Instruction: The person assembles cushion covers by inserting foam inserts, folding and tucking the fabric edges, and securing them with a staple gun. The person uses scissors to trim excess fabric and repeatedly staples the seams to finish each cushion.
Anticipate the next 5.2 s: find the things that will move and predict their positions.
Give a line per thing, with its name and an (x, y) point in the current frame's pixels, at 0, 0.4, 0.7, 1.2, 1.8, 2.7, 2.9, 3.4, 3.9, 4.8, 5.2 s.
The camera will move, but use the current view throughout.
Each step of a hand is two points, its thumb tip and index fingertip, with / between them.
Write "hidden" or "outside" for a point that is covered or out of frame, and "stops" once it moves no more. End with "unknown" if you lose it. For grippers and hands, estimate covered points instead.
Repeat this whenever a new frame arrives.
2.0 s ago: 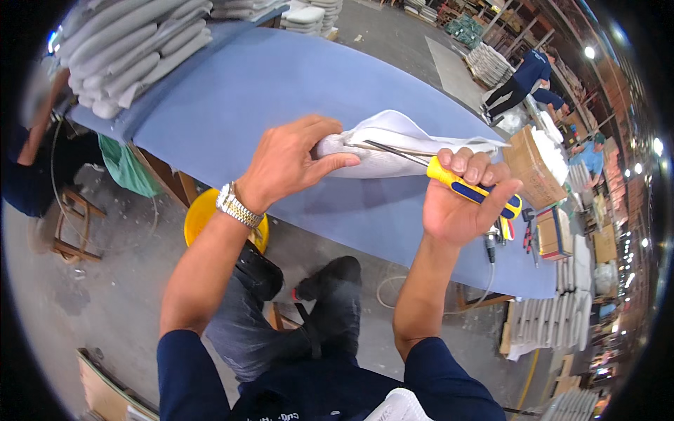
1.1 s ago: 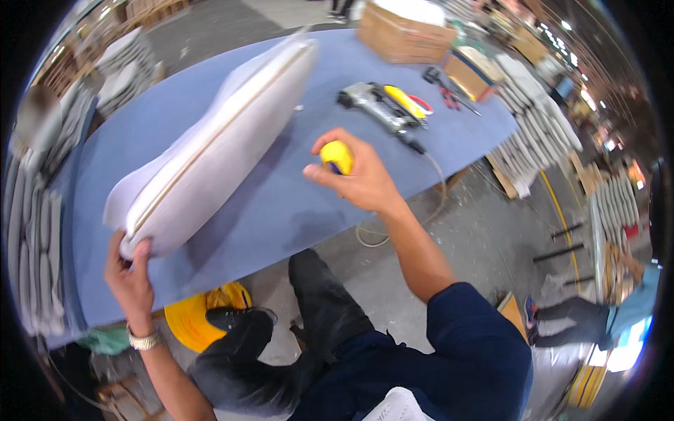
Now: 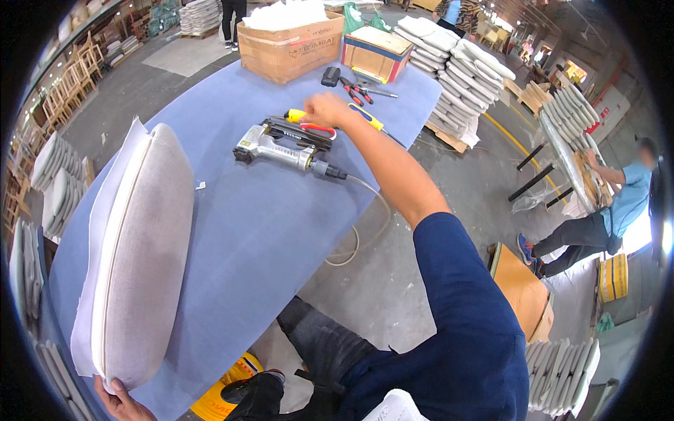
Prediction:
light gray fabric cushion: (137, 253) (140, 250) (142, 250) (145, 315) (164, 322) (166, 325) (165, 323) (162, 325) (160, 327) (157, 326) (151, 322)
red and white scissors: (311, 127) (310, 121) (318, 113) (203, 156) outside outside outside outside (156, 420) (155, 412) (153, 402)
yellow utility knife: (301, 115) (307, 98) stops
left hand: (112, 375)/(101, 367) (116, 375)/(107, 369) (122, 375)/(109, 366) (157, 369)/(122, 366) (186, 385)/(166, 379) (191, 387)/(161, 376) (188, 385)/(157, 374) (183, 383)/(155, 374) (185, 384)/(155, 374) (182, 383)/(153, 373) (176, 381)/(145, 370)
right hand: (302, 124)/(313, 115) (314, 126)/(311, 113) (321, 114)/(317, 102) (291, 113)/(278, 69) (259, 372)/(213, 335) (238, 364)/(199, 335) (236, 366)/(198, 339) (228, 358)/(196, 336) (218, 361)/(185, 341) (209, 364)/(181, 338) (213, 354)/(179, 328)

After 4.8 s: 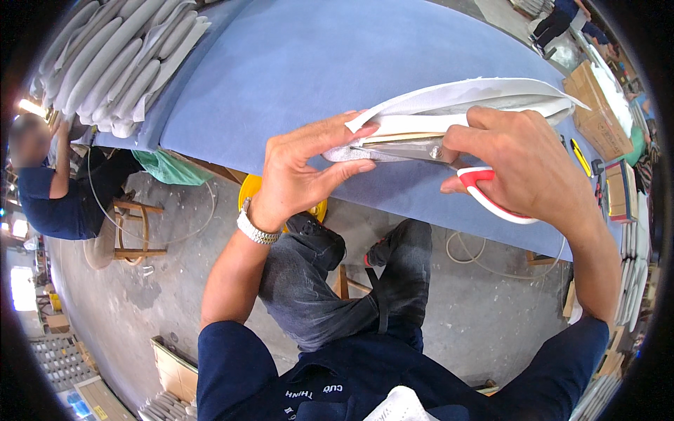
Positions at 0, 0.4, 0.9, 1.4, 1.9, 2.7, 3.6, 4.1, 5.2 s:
light gray fabric cushion: (453, 122) (447, 113) (451, 115) (453, 114) (452, 121) (439, 115) (424, 158) (433, 154) (430, 157)
red and white scissors: (447, 155) (454, 148) (463, 152) (453, 155) (450, 155) (502, 158) (576, 209) stops
left hand: (368, 169)/(369, 129) (365, 160)/(361, 117) (366, 164)/(364, 115) (363, 163)/(368, 117) (371, 168)/(379, 123) (346, 157)/(296, 72) (316, 157)/(319, 111) (315, 113)/(322, 113) (347, 97)/(343, 105)
right hand: (451, 195)/(465, 155) (460, 194)/(476, 150) (467, 200)/(485, 154) (457, 198)/(474, 159) (453, 195)/(467, 155) (507, 181)/(514, 137) (539, 165)/(532, 165) (543, 163)/(531, 164) (533, 161)/(522, 157)

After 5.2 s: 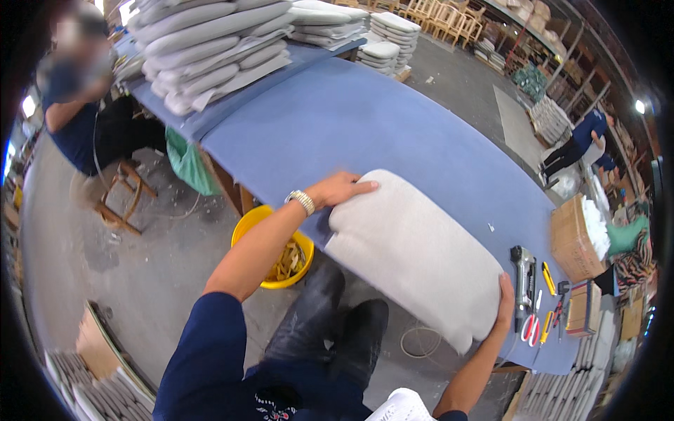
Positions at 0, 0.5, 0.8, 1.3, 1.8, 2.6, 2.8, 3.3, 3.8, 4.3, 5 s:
light gray fabric cushion: (419, 256) (408, 270) (404, 269) (430, 265) (508, 187) (508, 215) (492, 211) (479, 240) (461, 242) (466, 231) (449, 289)
left hand: (376, 187)/(367, 190) (354, 210)/(355, 204) (357, 202)/(353, 211) (388, 177)/(376, 193) (484, 133)/(476, 138) (507, 253)/(485, 210) (487, 243)/(480, 196) (474, 267)/(477, 222) (496, 258)/(481, 226) (498, 248)/(477, 219) (356, 273)/(327, 262)
right hand: (504, 278)/(496, 274) (492, 303)/(490, 300) (483, 309)/(466, 312) (493, 319)/(489, 323) (508, 308)/(531, 247) (525, 192)/(523, 175) (509, 209)/(507, 196) (513, 265)/(509, 223) (499, 259)/(492, 228) (514, 212)/(501, 215) (513, 268)/(494, 271)

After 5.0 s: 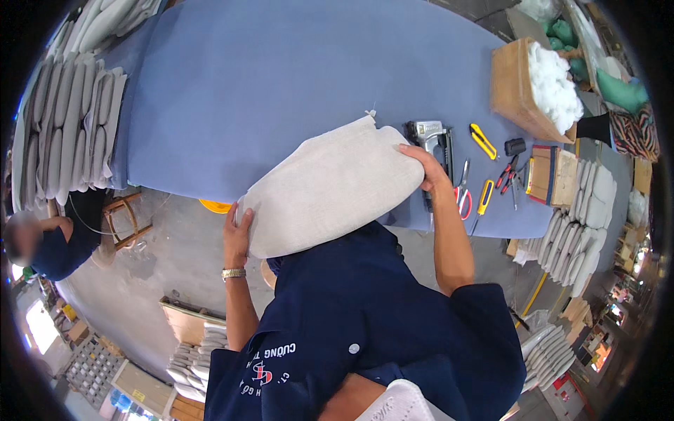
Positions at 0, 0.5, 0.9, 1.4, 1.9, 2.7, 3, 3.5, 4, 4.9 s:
light gray fabric cushion: (329, 187) (332, 113) (329, 105) (333, 121) (337, 124) (330, 120) (333, 121) (316, 154) (310, 142) (291, 128)
left hand: (248, 210)/(236, 202) (292, 94)/(295, 76) (302, 127)/(326, 123) (295, 154)/(311, 142) (292, 188)/(301, 176) (311, 207)/(289, 179) (311, 207)/(292, 176) (240, 205)/(239, 172) (229, 186)/(223, 165) (215, 169)/(217, 154)
right hand: (402, 148)/(390, 146) (363, 203)/(391, 142) (326, 204)/(335, 154) (316, 209)/(310, 176) (321, 196)/(317, 172) (320, 198)/(307, 166) (324, 195)/(315, 168) (267, 212)/(241, 190) (236, 174)/(230, 169) (222, 158)/(217, 156)

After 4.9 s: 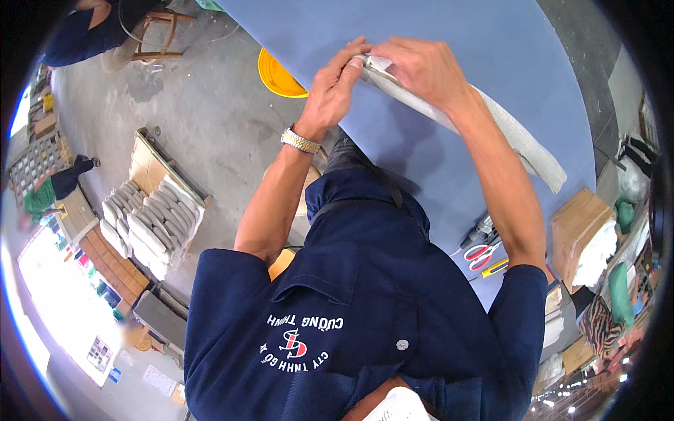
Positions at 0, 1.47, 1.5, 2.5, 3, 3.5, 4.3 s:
light gray fabric cushion: (472, 114) (468, 129) (468, 129) (460, 139) (455, 135) (464, 128) (478, 131)
left hand: (358, 62)/(368, 49) (339, 77)/(346, 69) (337, 78)/(344, 70) (335, 86)/(336, 79) (338, 92)/(342, 81) (349, 86)/(355, 72) (388, 130)/(385, 101)
right hand: (383, 63)/(377, 55) (357, 78)/(367, 62) (356, 79)/(366, 62) (347, 89)/(355, 74) (352, 95)/(354, 78) (364, 88)/(368, 73) (419, 125)/(404, 110)

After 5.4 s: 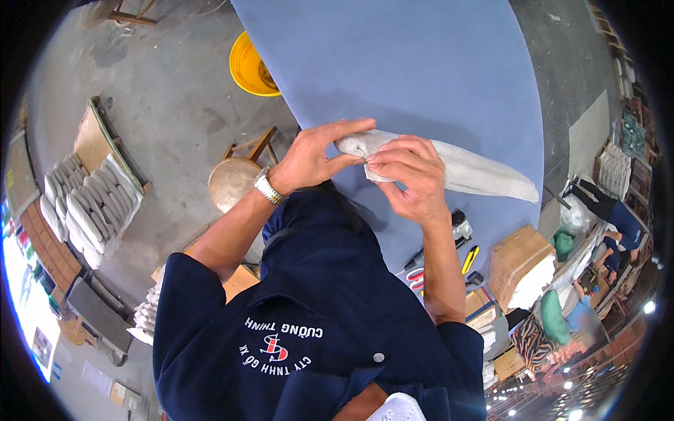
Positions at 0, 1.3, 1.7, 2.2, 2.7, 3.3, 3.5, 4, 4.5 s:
light gray fabric cushion: (444, 166) (428, 196) (470, 206) (452, 194) (464, 186) (471, 93) (442, 50) (388, 36) (375, 39)
left hand: (358, 161)/(368, 130) (363, 209)/(347, 129) (435, 249)/(436, 139) (424, 130)/(418, 131) (468, 157)/(448, 129) (402, 51)/(380, 24) (348, 19)/(338, 11) (324, 45)/(334, 53) (310, 66)/(319, 57)
right hand: (374, 175)/(376, 170) (389, 230)/(394, 230) (474, 277)/(463, 270) (415, 214)/(413, 215) (444, 219)/(433, 213) (495, 132)/(478, 111) (481, 74)/(453, 66) (401, 66)/(394, 62) (369, 95)/(348, 84)

